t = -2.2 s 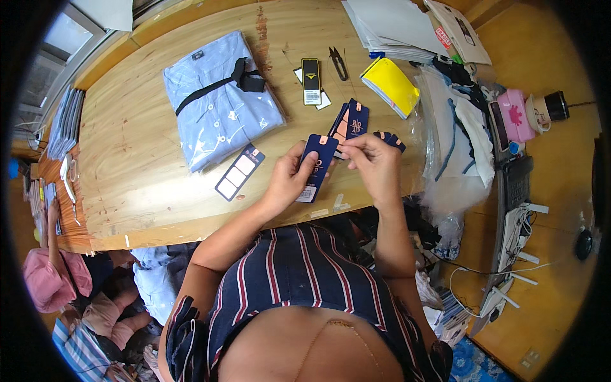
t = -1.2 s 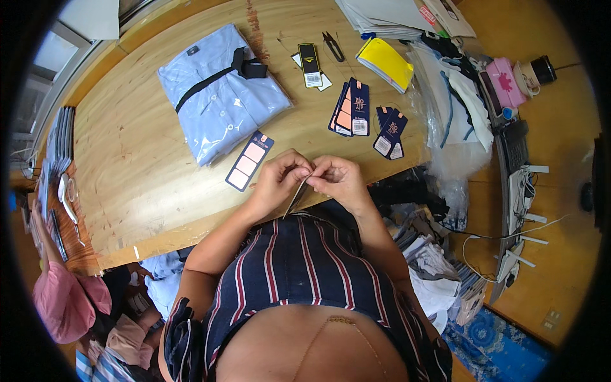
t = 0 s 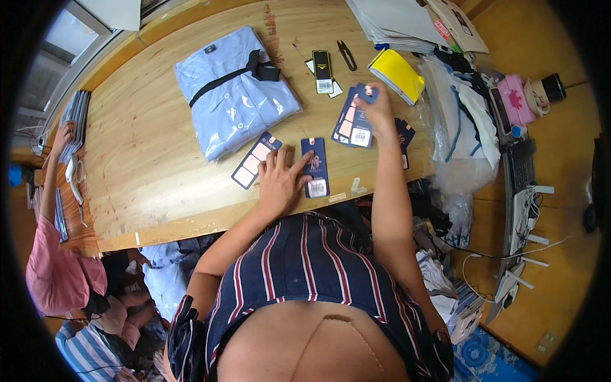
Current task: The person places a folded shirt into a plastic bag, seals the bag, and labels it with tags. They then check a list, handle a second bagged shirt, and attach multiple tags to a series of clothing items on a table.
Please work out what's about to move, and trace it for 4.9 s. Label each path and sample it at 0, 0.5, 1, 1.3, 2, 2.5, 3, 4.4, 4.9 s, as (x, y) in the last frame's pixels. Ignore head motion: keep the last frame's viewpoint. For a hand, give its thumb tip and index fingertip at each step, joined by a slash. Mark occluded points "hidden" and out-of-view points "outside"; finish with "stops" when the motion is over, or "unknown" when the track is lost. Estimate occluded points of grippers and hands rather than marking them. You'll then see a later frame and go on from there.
bunch of navy and pink hang tags: (355, 118) (332, 154) (327, 156) stops
navy tag with three pink squares: (255, 160) (260, 152) (274, 178) (315, 203) (498, 109) (538, 141) (481, 56) (507, 70) hidden
black and yellow tag with white card: (323, 73) (323, 73) (323, 73) (323, 73) (323, 73) (320, 77) (333, 76) (460, 98) hidden
left hand: (309, 179)/(311, 153) (253, 170)/(249, 152) (276, 183)/(275, 176) (311, 205)/(311, 199) (297, 66)/(279, 56) (305, 73)/(292, 64) (289, 61)/(288, 57) (420, 53)/(425, 52) (306, 157)/(280, 142)
right hand: (353, 102)/(366, 87) (331, 136)/(341, 112) (290, 176)/(293, 148) (322, 197)/(327, 171) (506, 132)/(511, 139) (539, 147)/(540, 150) (494, 63)/(494, 56) (462, 94)/(447, 73) (503, 47)/(503, 37)

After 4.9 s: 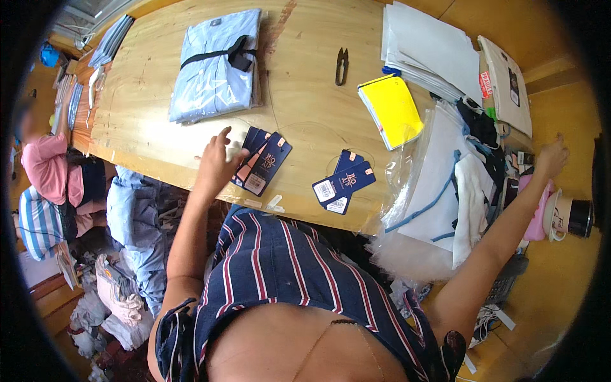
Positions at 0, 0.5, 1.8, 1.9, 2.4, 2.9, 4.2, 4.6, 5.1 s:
bunch of navy and pink hang tags: (262, 161) (268, 166) (190, 182) (190, 182) (185, 125) (203, 129) hidden hidden hidden
pair of navy hang tags: (344, 181) (338, 192) (251, 165) (251, 165) (325, 161) (270, 136) (130, 355) (151, 371) (189, 372)
bagged blue shirts tied with black ribbon: (219, 67) (219, 67) (219, 67) (219, 67) (219, 67) (232, 71) (147, 339) (165, 352) (195, 363)
left hand: (246, 152)/(230, 129) (277, 165)/(275, 149) (169, 143)/(179, 141) (165, 137)/(177, 140) (176, 74)/(182, 84) (211, 68)/(223, 74) (159, 343)/(164, 340) (171, 356)/(181, 355) (199, 366)/(216, 367)
right hand: (550, 140)/(556, 129) (354, 177)/(343, 173) (198, 182)/(203, 153) (197, 183)/(203, 153) (345, 152)/(382, 147) (299, 130)/(305, 117) (137, 336)/(134, 333) (165, 361)/(163, 361) (145, 339)/(142, 342)

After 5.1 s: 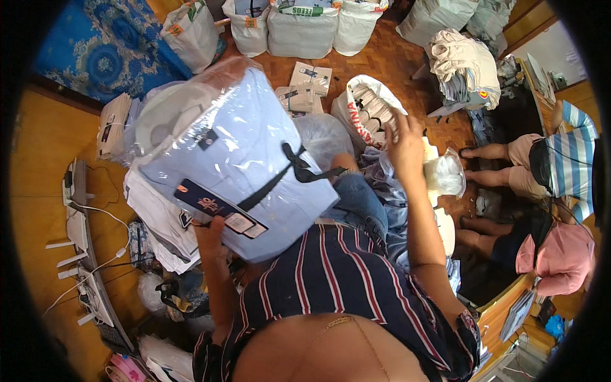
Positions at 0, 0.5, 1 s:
pair of navy hang tags: (220, 208) (183, 212) (192, 112)
bagged blue shirts tied with black ribbon: (243, 167) (199, 164) (212, 85)
left hand: (220, 217)/(206, 199) (183, 220)/(170, 206) (185, 127)/(181, 124)
right hand: (386, 127)/(395, 109) (402, 159)/(404, 135) (401, 159)/(398, 143)

